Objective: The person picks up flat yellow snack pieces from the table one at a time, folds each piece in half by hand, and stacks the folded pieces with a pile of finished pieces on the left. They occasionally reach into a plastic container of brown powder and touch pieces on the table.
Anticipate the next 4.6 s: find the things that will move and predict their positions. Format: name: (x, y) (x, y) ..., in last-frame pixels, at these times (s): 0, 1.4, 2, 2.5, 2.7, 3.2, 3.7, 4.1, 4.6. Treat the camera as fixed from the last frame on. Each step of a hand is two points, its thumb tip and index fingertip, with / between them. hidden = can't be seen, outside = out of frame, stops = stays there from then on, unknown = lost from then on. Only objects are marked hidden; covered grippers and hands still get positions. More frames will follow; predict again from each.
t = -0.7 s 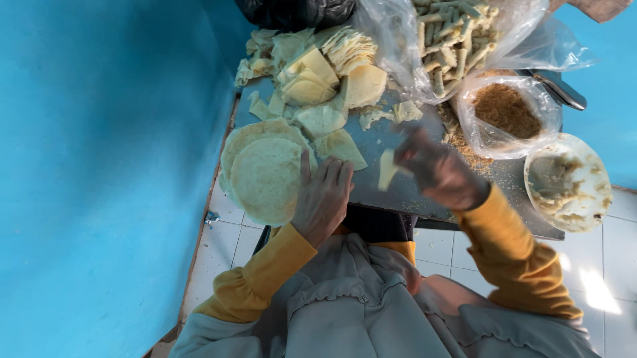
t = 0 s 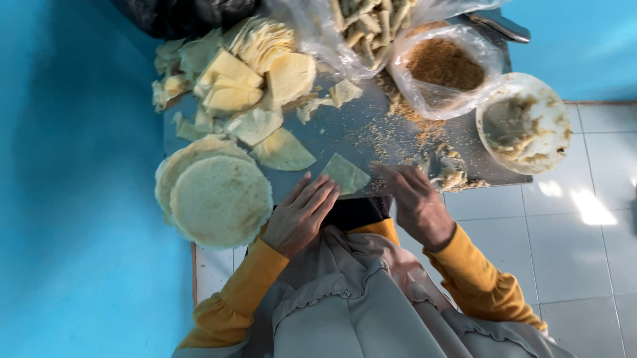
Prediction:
left hand: (324, 207)/(335, 188) (338, 205)/(348, 188) (343, 201)/(351, 184) (338, 200)/(347, 185) (335, 201)/(344, 187) (330, 193)/(331, 185) (336, 189)/(324, 184) (335, 185)/(326, 186) (349, 200)/(348, 180)
right hand: (401, 186)/(379, 164) (366, 169)/(344, 148) (376, 174)/(353, 149) (404, 165)/(379, 167) (462, 78)/(433, 74) (419, 60)/(420, 48) (362, 166)/(365, 156) (369, 184)/(363, 168) (384, 170)/(370, 151)

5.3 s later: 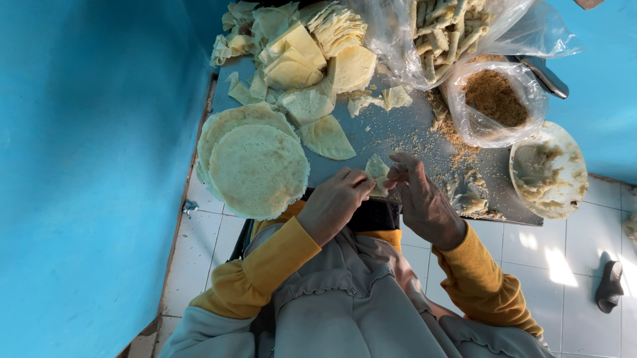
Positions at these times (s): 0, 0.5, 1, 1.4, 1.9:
left hand: (366, 197)/(371, 185) (366, 186)/(367, 178) (361, 185)/(366, 175) (363, 184)/(365, 177) (357, 174)/(358, 172)
right hand: (401, 184)/(393, 157) (382, 182)/(381, 148) (376, 184)/(380, 156) (382, 180)/(394, 147) (377, 177)/(379, 134)

